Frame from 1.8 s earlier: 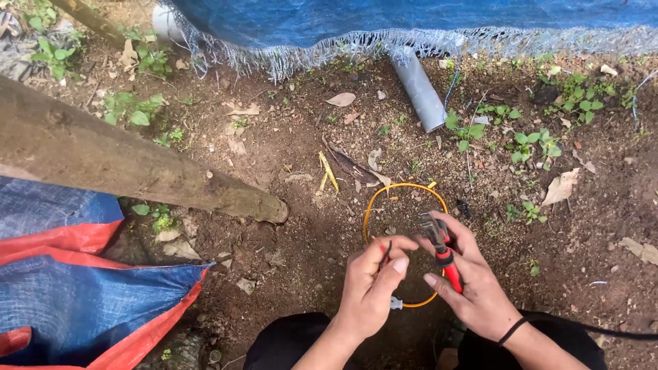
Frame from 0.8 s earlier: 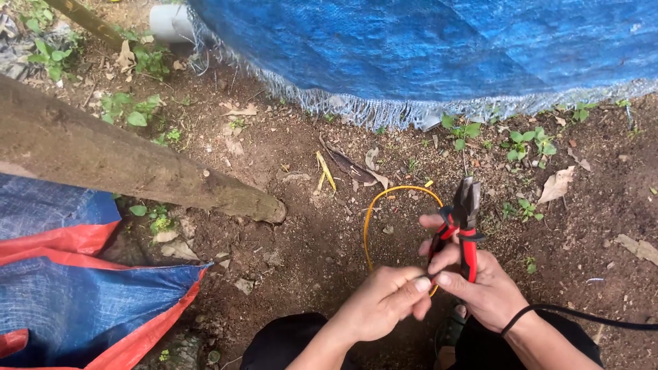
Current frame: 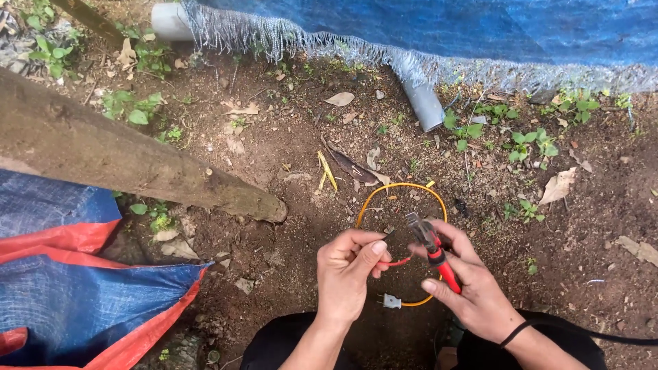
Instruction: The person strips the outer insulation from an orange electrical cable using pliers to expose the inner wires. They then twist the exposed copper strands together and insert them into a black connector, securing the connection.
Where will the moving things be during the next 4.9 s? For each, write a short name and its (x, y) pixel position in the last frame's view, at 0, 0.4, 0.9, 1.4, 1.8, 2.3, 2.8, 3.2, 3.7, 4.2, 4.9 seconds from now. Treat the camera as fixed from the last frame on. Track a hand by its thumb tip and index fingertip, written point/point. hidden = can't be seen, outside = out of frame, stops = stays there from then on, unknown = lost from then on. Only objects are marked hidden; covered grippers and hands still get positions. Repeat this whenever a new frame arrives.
red-handled pliers: (433, 250) (424, 252) (418, 260) (416, 261) (420, 259) (425, 265) (418, 271) (422, 272) (425, 275) (469, 226) (421, 192)
left hand: (383, 248)/(384, 241) (384, 250)/(387, 248) (395, 259)/(392, 260) (394, 257)/(389, 262) (400, 256)/(401, 254) (398, 269)/(400, 262) (410, 278)/(379, 278) (425, 276)/(387, 282) (425, 276)/(390, 294) (406, 251)/(373, 274) (364, 231)/(361, 215)
right hand: (425, 284)/(412, 255) (419, 290)/(408, 255) (415, 297)/(403, 265) (416, 289)/(414, 273) (416, 286)/(410, 258) (426, 278)/(414, 251) (420, 305)/(419, 298) (424, 319)/(411, 301) (424, 316)/(409, 302) (440, 266)/(434, 219) (430, 208)/(427, 200)

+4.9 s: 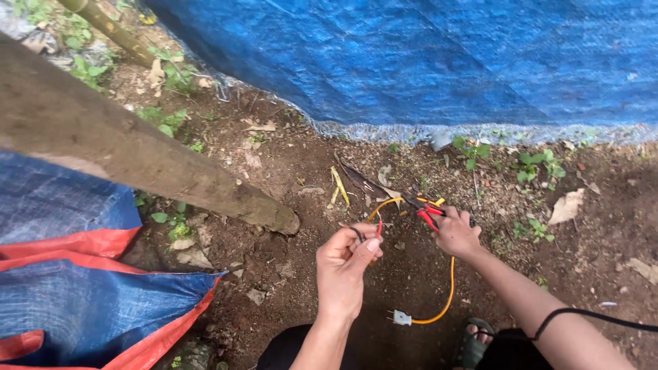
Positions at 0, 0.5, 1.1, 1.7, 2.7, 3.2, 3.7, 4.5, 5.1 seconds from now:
red-handled pliers: (429, 213) (406, 281) stops
orange cable with plug: (403, 199) (442, 216) (372, 255) (416, 259) (362, 327) (350, 354) hidden outside (295, 349)
left hand: (377, 244)/(375, 228) (372, 240)/(364, 235) (368, 246)/(344, 210) unknown
right hand: (436, 231)/(433, 224) (389, 213)/(382, 207) (379, 235)/(368, 232) (419, 238)/(411, 235) unknown

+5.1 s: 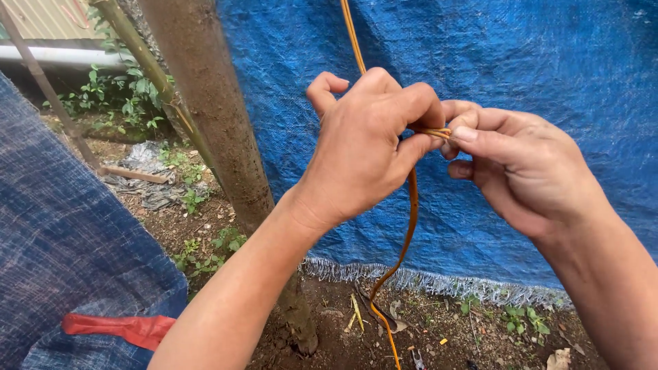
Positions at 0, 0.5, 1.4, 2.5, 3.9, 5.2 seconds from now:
orange cable with plug: (386, 280) (380, 284) (376, 287) (383, 290) (381, 293) (394, 304)
thin yellow-orange twin wire: (359, 58) (350, 58) (351, 59) (362, 62) (361, 71) (375, 71)
left hand: (438, 133)/(434, 132) (427, 140)/(422, 143) (420, 144)/(415, 147) (428, 149)/(425, 149) (426, 150)/(422, 154) (447, 152)/(437, 152)
right hand: (460, 131)/(462, 151) (436, 119)/(449, 109) (439, 127)/(447, 123) (448, 137)/(458, 134) (446, 141)/(467, 141) (463, 155)/(454, 141)

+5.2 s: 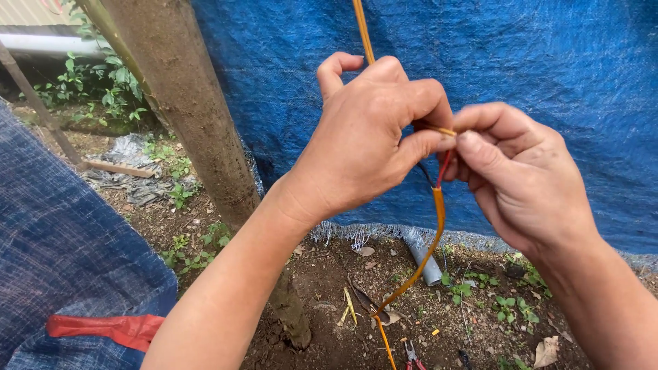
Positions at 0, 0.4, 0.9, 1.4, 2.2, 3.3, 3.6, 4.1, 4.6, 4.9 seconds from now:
thin yellow-orange twin wire: (368, 49) (366, 50) (365, 45) (367, 47) (359, 45) (361, 40) (353, 40) (361, 44) (359, 45) (351, 45)
left hand: (447, 138)/(436, 138) (453, 127)/(452, 127) (444, 130)/(443, 130) (440, 133)/(437, 132) (440, 127)/(434, 139) (429, 131)/(422, 129) (429, 123)/(419, 129) (437, 127)/(428, 140) (437, 120)/(427, 137) (435, 113)/(437, 123)
right hand: (463, 141)/(454, 125) (457, 145)/(457, 118) (451, 145)/(446, 125) (457, 147)/(457, 128) (457, 128)/(460, 129) (449, 134)/(445, 139) (453, 122)/(439, 133) (435, 151)/(443, 148) (440, 135)/(448, 138) (446, 128)/(459, 122)

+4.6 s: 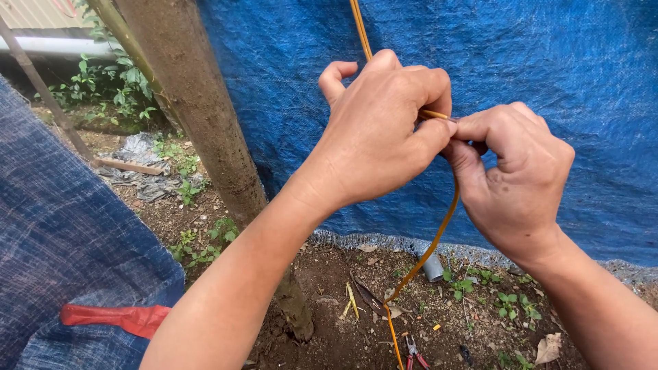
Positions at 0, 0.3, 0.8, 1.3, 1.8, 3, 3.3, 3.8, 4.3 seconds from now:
orange cable with plug: (397, 290) (395, 293) (393, 294) (390, 294) (387, 291) (388, 294) (381, 290) (398, 301) (397, 286)
thin yellow-orange twin wire: (366, 47) (360, 47) (367, 49) (373, 53) (378, 55) (379, 59) (381, 57) (367, 58) (457, 123)
left hand: (440, 119)/(431, 136) (438, 112)/(440, 122) (436, 116)/(440, 101) (435, 119)/(443, 118) (436, 117)/(437, 126) (448, 137)/(450, 125) (454, 129)/(454, 117) (459, 135)/(457, 132) (449, 131)/(447, 121)
right hand: (443, 135)/(451, 138) (449, 128)/(461, 122) (458, 118)/(459, 108) (450, 117)/(448, 116) (443, 132)/(440, 132) (438, 145)/(439, 132) (443, 178)/(452, 160) (446, 158)/(453, 145) (439, 175)/(443, 168)

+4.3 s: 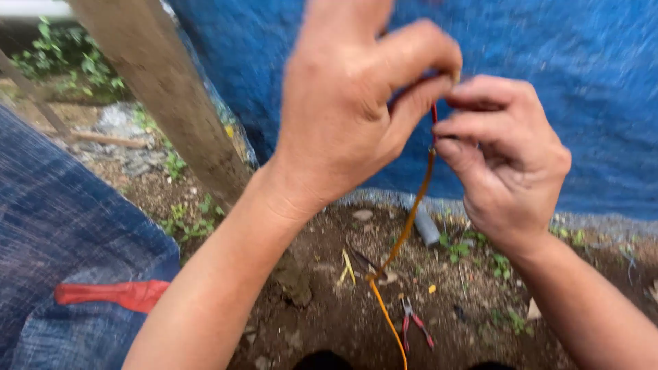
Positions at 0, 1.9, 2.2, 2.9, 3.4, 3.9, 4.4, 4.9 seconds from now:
orange cable with plug: (389, 263) (332, 229) (320, 245) (355, 222) stops
thin yellow-orange twin wire: (454, 78) (320, 24) outside (344, 70) hidden hidden hidden hidden
small black connector piece: hidden hidden outside (423, 277) (417, 285) (417, 275) (423, 275) (429, 281)
left hand: (446, 84)/(444, 71) (340, 131)/(336, 107) (316, 132)/(308, 102) (409, 296)/(410, 286) (408, 298)/(409, 295) (413, 287)/(415, 289) (421, 289)/(418, 294) (424, 296)/(420, 300)

